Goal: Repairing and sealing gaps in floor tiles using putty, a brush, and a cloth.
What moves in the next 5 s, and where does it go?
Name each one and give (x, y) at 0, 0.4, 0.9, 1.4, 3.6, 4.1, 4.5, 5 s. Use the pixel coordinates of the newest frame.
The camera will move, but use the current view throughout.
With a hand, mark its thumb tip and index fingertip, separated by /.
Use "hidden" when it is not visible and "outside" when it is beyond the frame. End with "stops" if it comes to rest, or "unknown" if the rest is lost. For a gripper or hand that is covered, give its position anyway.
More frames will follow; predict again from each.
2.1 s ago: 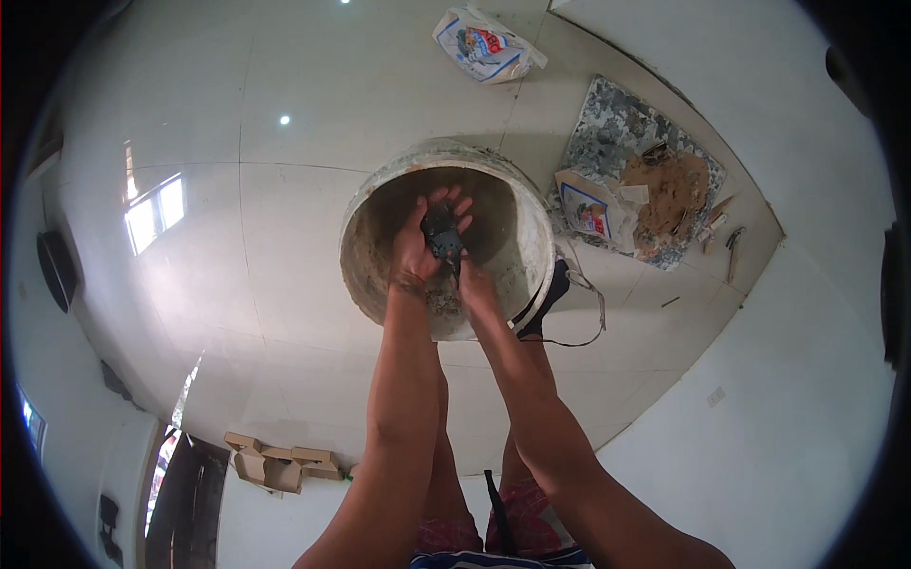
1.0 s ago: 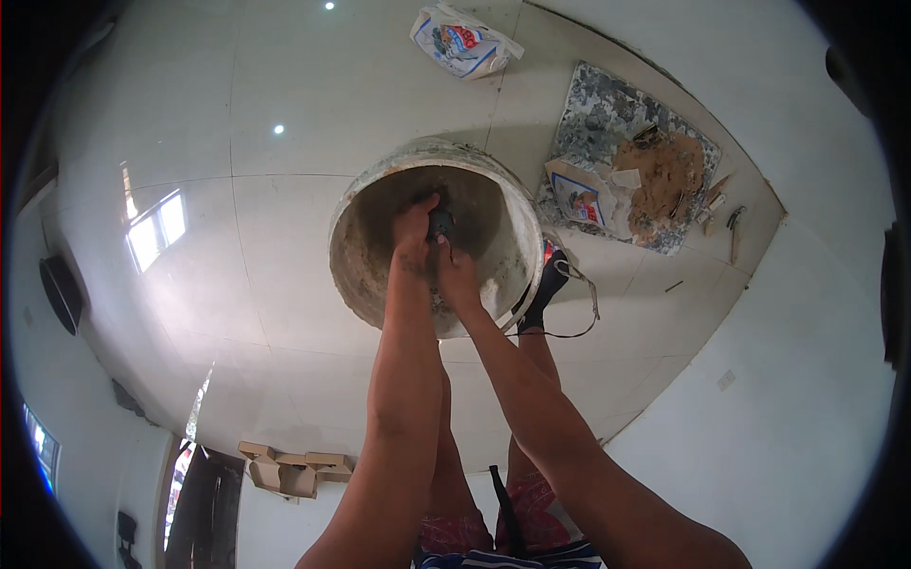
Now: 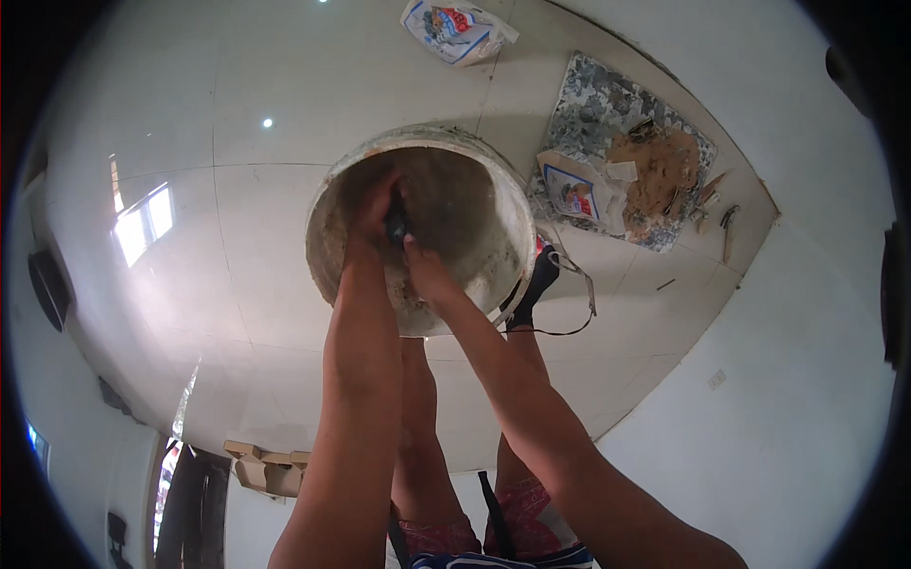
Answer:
black paintbrush: (399, 230) (424, 242) (427, 240) (437, 227) (424, 234) (448, 218) (408, 239) (435, 239)
left hand: (384, 172)/(395, 181) (412, 201)/(423, 182) (410, 200)/(422, 200) (396, 186)/(434, 185) (401, 186)/(417, 184) (430, 211)/(430, 201) (382, 177)/(407, 180) (366, 170)/(401, 159)
right hand: (400, 233)/(401, 256) (445, 246)/(432, 279) (440, 243)/(428, 274) (456, 230)/(441, 259) (430, 233)/(427, 263) (440, 219)/(429, 239) (413, 252)/(415, 269) (440, 253)/(454, 265)

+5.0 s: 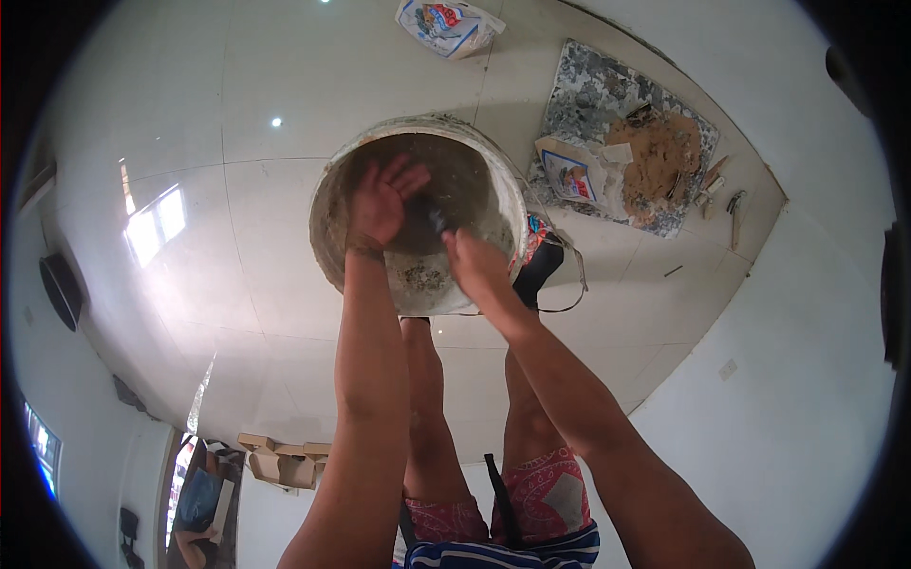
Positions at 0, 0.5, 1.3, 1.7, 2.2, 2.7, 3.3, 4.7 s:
black paintbrush: (438, 225) (446, 211) (428, 257) (413, 261) (397, 271) (430, 259) (420, 297) (438, 267)
left hand: (372, 163)/(406, 152) (408, 200)/(405, 195) (412, 204)/(421, 202) (384, 199)/(391, 190) (364, 219)/(371, 222) (411, 206)/(406, 224) (390, 209)/(385, 251) (421, 181)/(425, 213)
right hand: (443, 238)/(458, 249) (455, 229)/(464, 239) (433, 274)/(440, 294) (444, 298)/(453, 282) (422, 317)/(425, 293) (472, 293)/(472, 277) (435, 346)/(446, 344) (440, 338)/(456, 348)

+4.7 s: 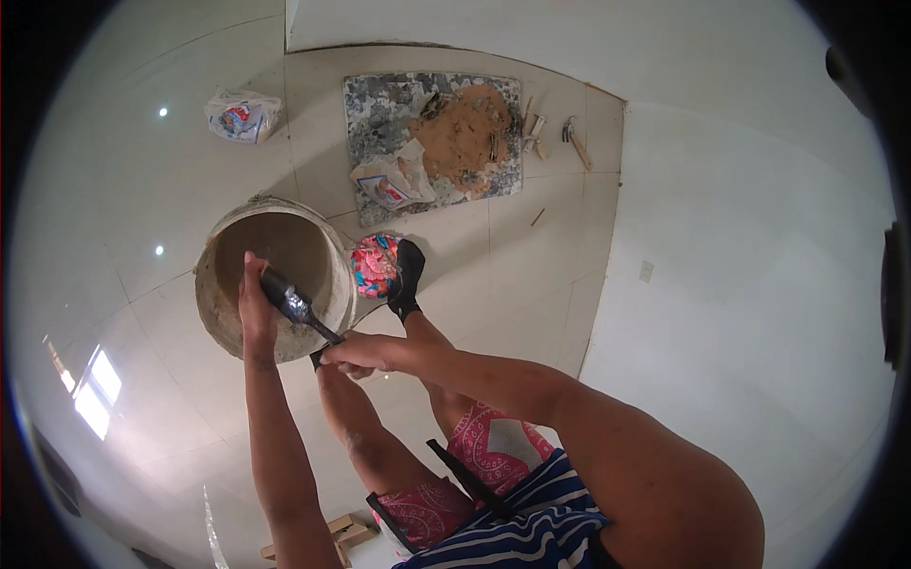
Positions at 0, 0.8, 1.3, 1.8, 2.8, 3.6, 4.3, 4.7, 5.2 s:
black paintbrush: (296, 307) (283, 315) (412, 331) (519, 296) (507, 268) (616, 341) (610, 296) (532, 209) (516, 228)
left hand: (256, 251)/(269, 272) (235, 272)/(245, 276) (413, 341)/(413, 330) (512, 304)/(500, 290) (503, 278)/(496, 267) (598, 332)/(605, 323) (607, 295)/(606, 291) (521, 218)/(518, 207) (490, 164)/(489, 154)
right hand: (326, 361)/(342, 363) (304, 351)/(322, 345) (433, 377)/(435, 360) (546, 370)/(545, 371) (548, 382)/(547, 382) (612, 340)/(617, 332) (586, 303)/(583, 303) (575, 260)/(573, 258) (554, 262)/(553, 261)

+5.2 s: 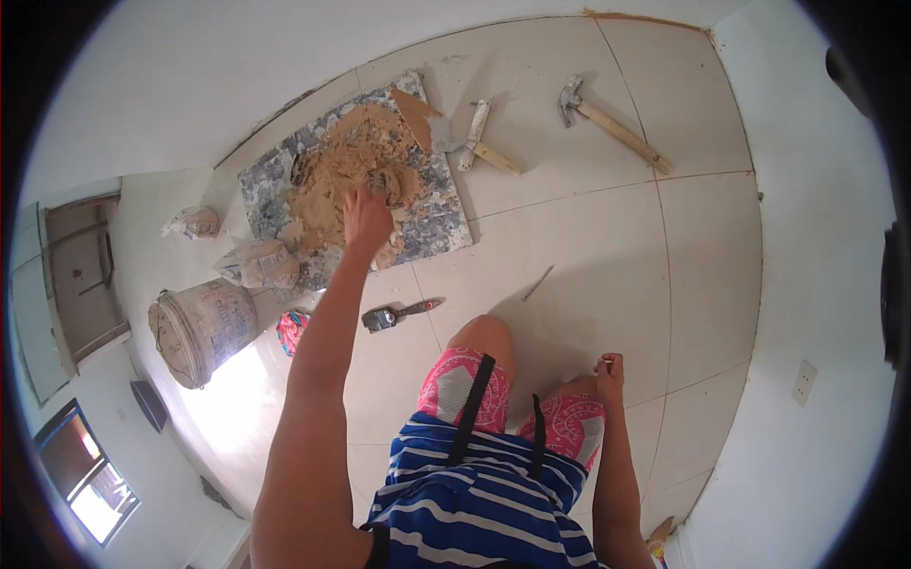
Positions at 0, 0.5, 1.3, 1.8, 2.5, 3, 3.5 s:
putty-covered cloth pad: (394, 186) (394, 186) (393, 184) (394, 188) (524, 263) (692, 398) (731, 359)
left hand: (384, 213)/(386, 199) (369, 169)/(372, 161) (383, 189)/(377, 192) (376, 195)/(375, 191) (507, 250)/(509, 239) (684, 377)/(684, 368) (728, 347)/(731, 339)
right hand: (602, 360)/(604, 357) (600, 371)/(605, 368) (591, 367)/(595, 365) (608, 403)/(612, 401) (585, 468)/(589, 468) (615, 449)/(617, 452) (628, 445)/(625, 451)

